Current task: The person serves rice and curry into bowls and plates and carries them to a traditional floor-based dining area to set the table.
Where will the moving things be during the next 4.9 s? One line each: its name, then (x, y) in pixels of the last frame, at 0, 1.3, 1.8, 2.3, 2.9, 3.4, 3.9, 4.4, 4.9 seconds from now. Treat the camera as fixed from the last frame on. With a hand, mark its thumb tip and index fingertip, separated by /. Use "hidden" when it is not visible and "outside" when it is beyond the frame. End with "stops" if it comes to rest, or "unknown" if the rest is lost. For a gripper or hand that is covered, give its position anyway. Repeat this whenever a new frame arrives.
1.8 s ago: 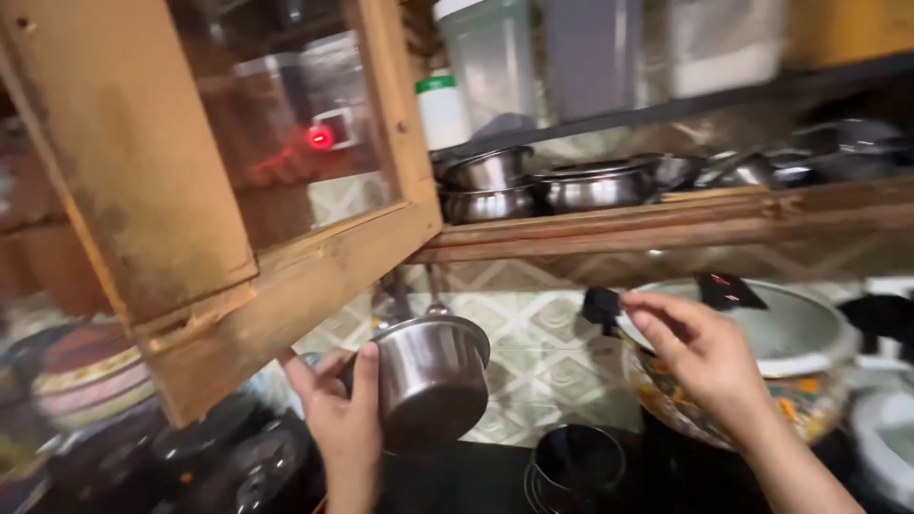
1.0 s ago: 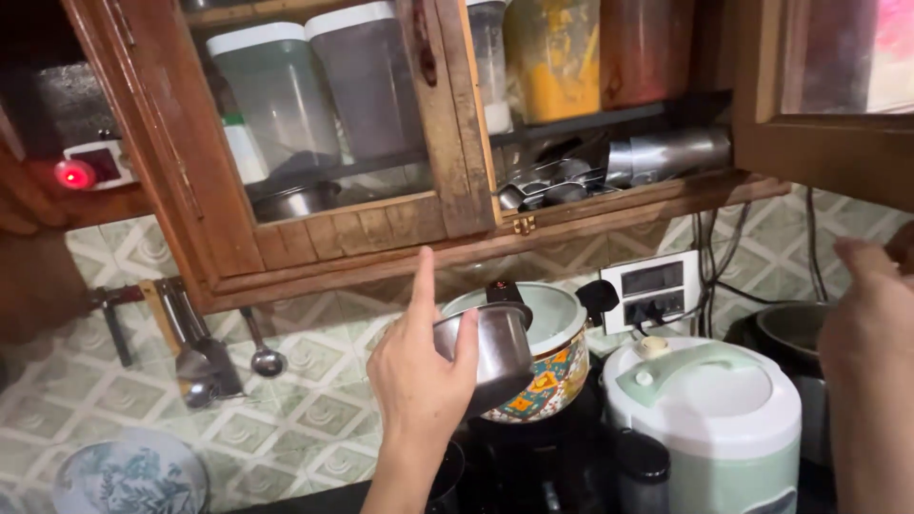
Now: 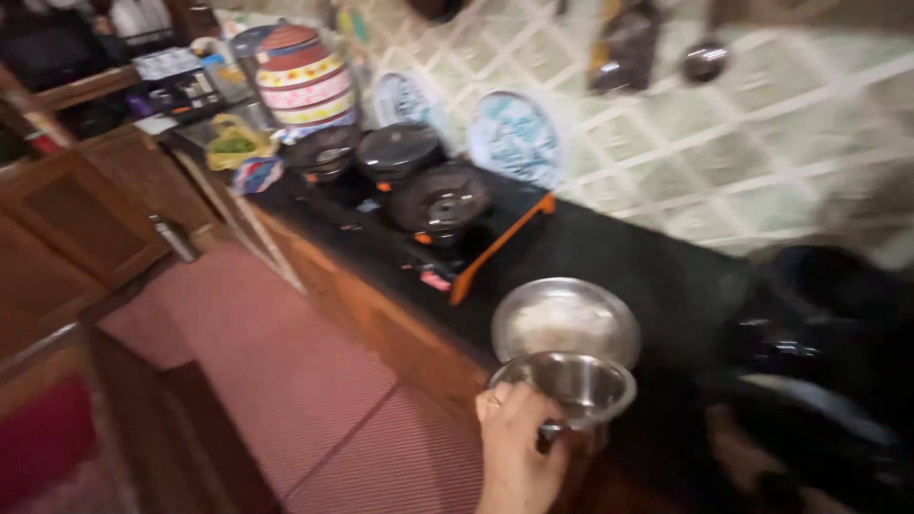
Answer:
small steel bowl: (566, 400) (156, 222) (147, 158) (163, 124) (189, 107) (203, 118) (217, 124) (207, 119) (159, 122)
left hand: (576, 430)/(558, 420) (137, 237)/(145, 239) (119, 158)/(137, 162) (144, 121)/(164, 127) (170, 101)/(189, 110) (183, 109)/(202, 119) (197, 116)/(214, 126) (187, 112)/(205, 123) (148, 125)/(148, 123)
right hand: (802, 315)/(813, 279) (167, 191)/(176, 183) (168, 101)/(180, 99) (202, 81)/(213, 78) (266, 95)/(270, 104) (270, 140)/(271, 143) (256, 129)/(259, 132) (258, 91)/(265, 84) unknown

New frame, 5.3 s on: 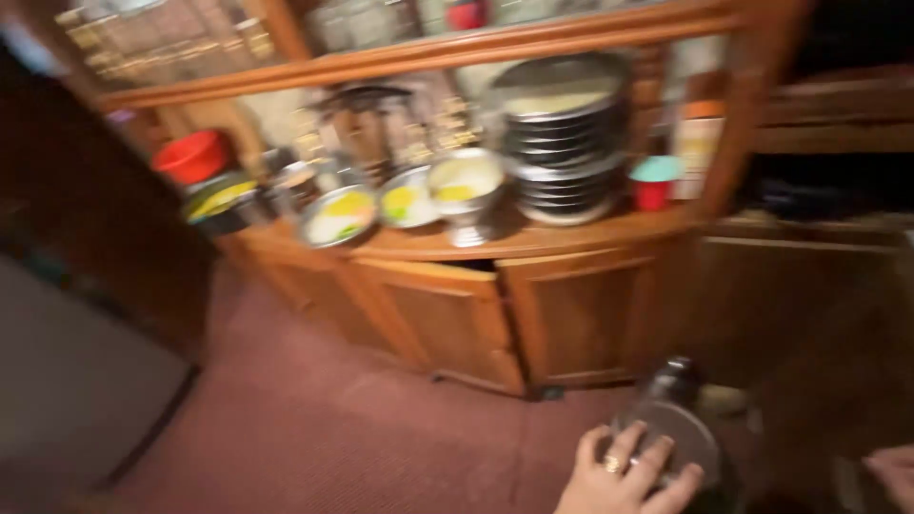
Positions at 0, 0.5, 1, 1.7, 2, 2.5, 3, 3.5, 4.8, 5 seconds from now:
small steel bowl: (668, 445) (340, 371) (193, 326) (190, 272) (204, 268) (177, 234) (190, 206) (196, 209) stops
steel ladle with teal-tipped handle: hidden (211, 211) (211, 211) (201, 198) (205, 209) (225, 231) (196, 213) (187, 220) (221, 208) (208, 202)
left hand: (668, 484)/(688, 470) (319, 399)/(302, 375) (170, 345)/(181, 343) (151, 264)/(179, 269) (172, 254)/(197, 257) (150, 216)/(181, 227) (169, 196)/(194, 207) (175, 200)/(197, 208) (171, 208)/(183, 215) (181, 203)/(185, 209)
right hand: (833, 456)/(847, 438) (410, 339)/(409, 316) (206, 254)/(218, 218) (210, 210)/(213, 198) (208, 226)/(213, 215) (221, 248)/(235, 245) (186, 232)/(203, 229) (175, 244)/(187, 238) (216, 224)/(231, 223) (201, 219)/(218, 218)

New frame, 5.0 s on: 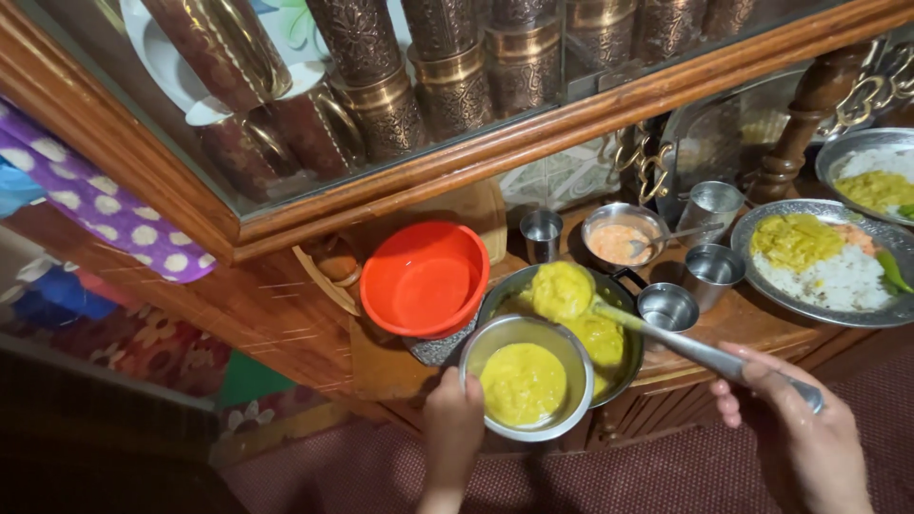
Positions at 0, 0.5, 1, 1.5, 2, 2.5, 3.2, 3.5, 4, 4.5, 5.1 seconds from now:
small steel bowl: (526, 378) (536, 370) (475, 417) (473, 414) (513, 378) (546, 362) (493, 391) (498, 389) (532, 359) (490, 398) (513, 418)
steel ladle with teal-tipped handle: (660, 336) (621, 395) (611, 357) (607, 370) (664, 333) (634, 395) (614, 365) (654, 351) (645, 369) (634, 343) (577, 350)
left hand: (470, 375)/(470, 384) (482, 371)/(479, 384) (424, 422)/(431, 431) (423, 427)/(430, 431) (466, 389)/(470, 391) (497, 372)/(506, 385) (449, 410)/(456, 415) (453, 407)/(461, 409) (485, 372)/(497, 379) (445, 418)/(453, 413) (459, 431)/(469, 425)
right hand: (753, 370)/(728, 354) (689, 455)/(677, 426) (647, 393)/(645, 366) (661, 385)/(643, 374) (748, 368)/(721, 347) (689, 462)/(687, 431) (653, 403)/(652, 376) (722, 381)/(705, 363) (722, 416)/(715, 389) (684, 381)/(676, 360) (624, 383)/(622, 363)

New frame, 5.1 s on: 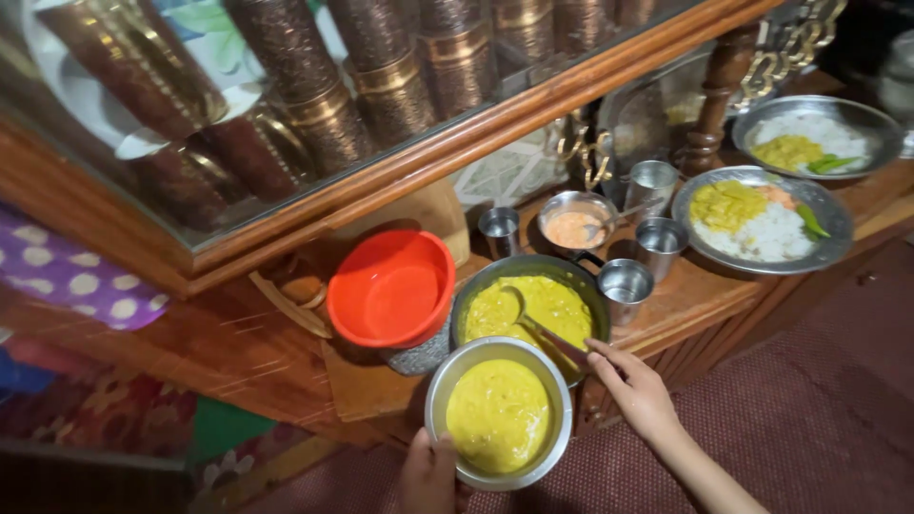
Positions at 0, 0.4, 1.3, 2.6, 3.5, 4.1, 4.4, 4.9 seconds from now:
small steel bowl: (498, 413) (696, 392) outside outside outside outside outside outside
footed metal bowl of rice and curry: hidden outside outside outside (889, 67) (880, 58) (888, 52) (888, 52)
left hand: (448, 435)/(456, 427) (583, 401)/(593, 399) outside outside/(904, 128) (856, 109)/(847, 111) (841, 96)/(826, 105) (858, 140)/(827, 145) (909, 200)/(886, 198)
right hand: (597, 359)/(593, 341) (804, 377)/(769, 360) outside outside outside outside outside outside/(911, 168)

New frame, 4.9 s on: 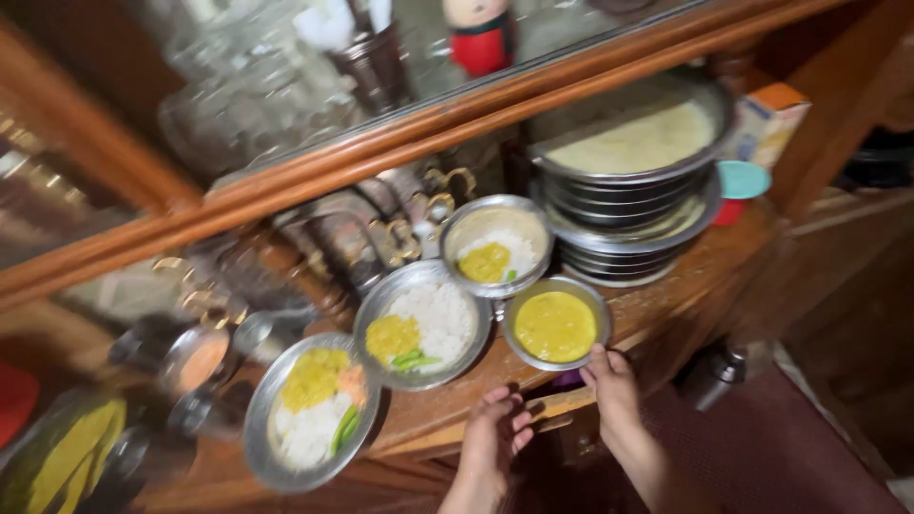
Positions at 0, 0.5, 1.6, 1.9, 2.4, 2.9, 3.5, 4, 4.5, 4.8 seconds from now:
small steel bowl: (557, 324) (592, 306) (592, 306) (592, 306) (592, 306) (592, 306) (592, 306) (592, 306) (560, 313) (557, 308)
steel serving spoon: hidden hidden hidden outside outside outside (876, 288) (614, 302) (591, 315) (603, 307)
left hand: (511, 404)/(509, 391) (840, 343)/(844, 315) outside outside outside outside (872, 277)/(884, 276) (581, 374)/(573, 374) (547, 353)/(543, 359) (504, 395)/(493, 393)
right hand: (601, 348)/(588, 352) outside outside outside outside unknown

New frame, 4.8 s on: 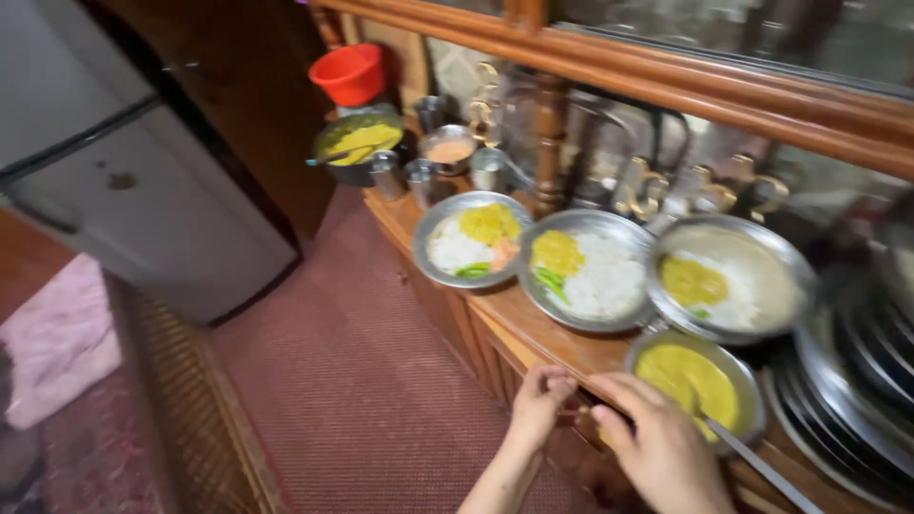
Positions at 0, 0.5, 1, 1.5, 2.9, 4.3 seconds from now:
red plastic basin: (347, 74) (347, 74) (347, 74) (353, 73) (270, 158) outside
left hand: (567, 382)/(563, 372) (386, 312)/(391, 307) (289, 142)/(295, 141) (330, 93)/(340, 105) (259, 162)/(295, 166) (507, 343)/(529, 355)
right hand: (598, 410)/(599, 377) (422, 319)/(429, 300) (363, 196)/(371, 184) (380, 233)/(390, 236) (263, 187)/(278, 198) outside

